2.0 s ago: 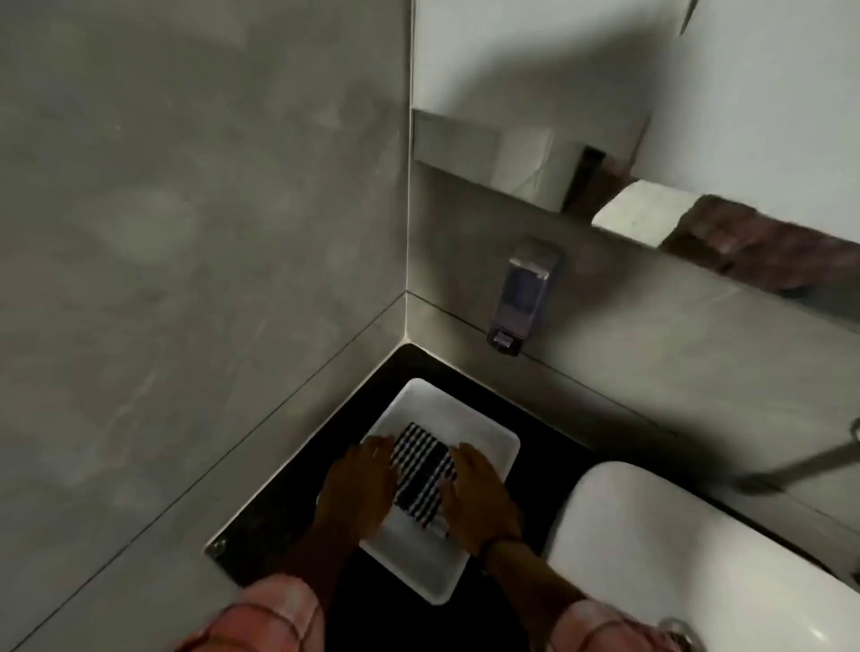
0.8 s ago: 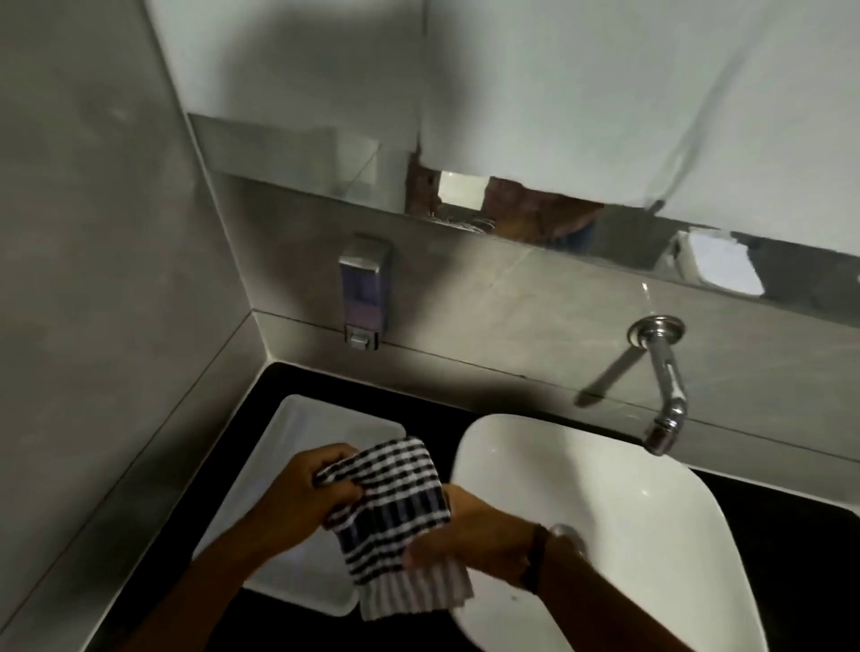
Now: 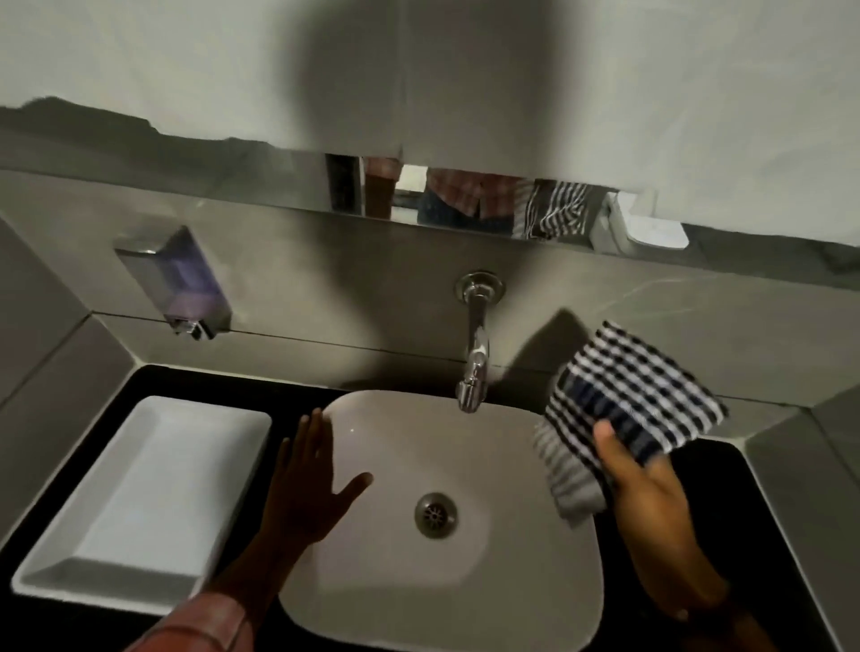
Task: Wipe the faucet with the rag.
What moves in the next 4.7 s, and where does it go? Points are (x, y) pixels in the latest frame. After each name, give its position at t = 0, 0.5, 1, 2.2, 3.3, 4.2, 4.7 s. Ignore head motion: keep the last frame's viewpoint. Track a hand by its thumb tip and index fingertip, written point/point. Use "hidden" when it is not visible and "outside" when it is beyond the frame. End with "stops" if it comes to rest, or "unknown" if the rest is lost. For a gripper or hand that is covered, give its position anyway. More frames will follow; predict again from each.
black and white checkered rag: (621, 410) (572, 289) (509, 285) (482, 293) (496, 290) (457, 297) (459, 302)
right hand: (596, 422)/(593, 393) (547, 287)/(579, 279) (493, 290)/(491, 284) (467, 272)/(477, 275) (471, 280)/(483, 282) (505, 286)/(465, 283) (496, 296)/(469, 288)

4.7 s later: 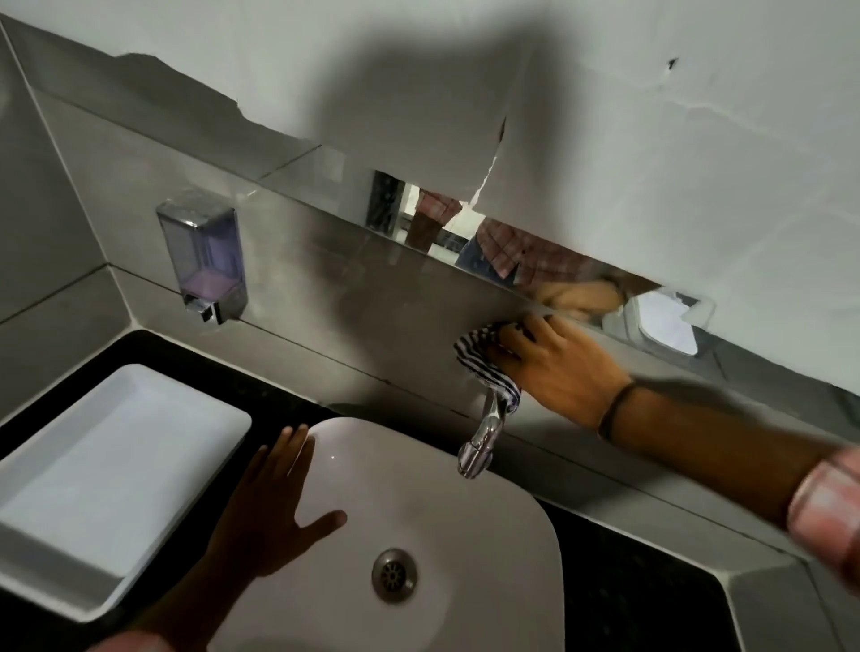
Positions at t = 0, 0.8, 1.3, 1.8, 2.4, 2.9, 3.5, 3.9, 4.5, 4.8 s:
black and white checkered rag: (484, 358) (469, 398) (485, 415) (466, 401) (457, 475) (450, 449) (486, 399) (469, 394) stops
right hand: (524, 362)/(497, 347) (489, 352)/(489, 365) (476, 405)/(486, 418) (492, 353)/(481, 372) (510, 448)/(456, 426) (506, 447)/(474, 419) (486, 383)/(497, 388) (499, 341)/(480, 361) (496, 336)/(486, 354) (494, 345)/(484, 344)

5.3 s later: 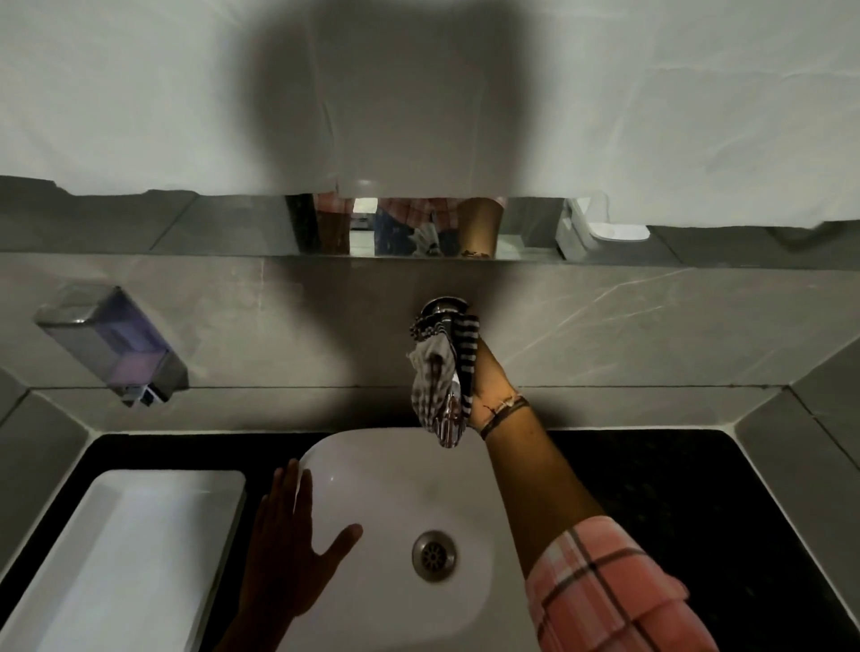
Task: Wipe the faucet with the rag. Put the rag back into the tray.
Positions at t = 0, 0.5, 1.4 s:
black and white checkered rag: (445, 366) (431, 458) (115, 598)
left hand: (356, 523)/(302, 467) (349, 521)/(301, 469) (60, 611)/(71, 594)
right hand: (457, 320)/(416, 337) (478, 409)/(422, 417) (143, 568)/(142, 562)

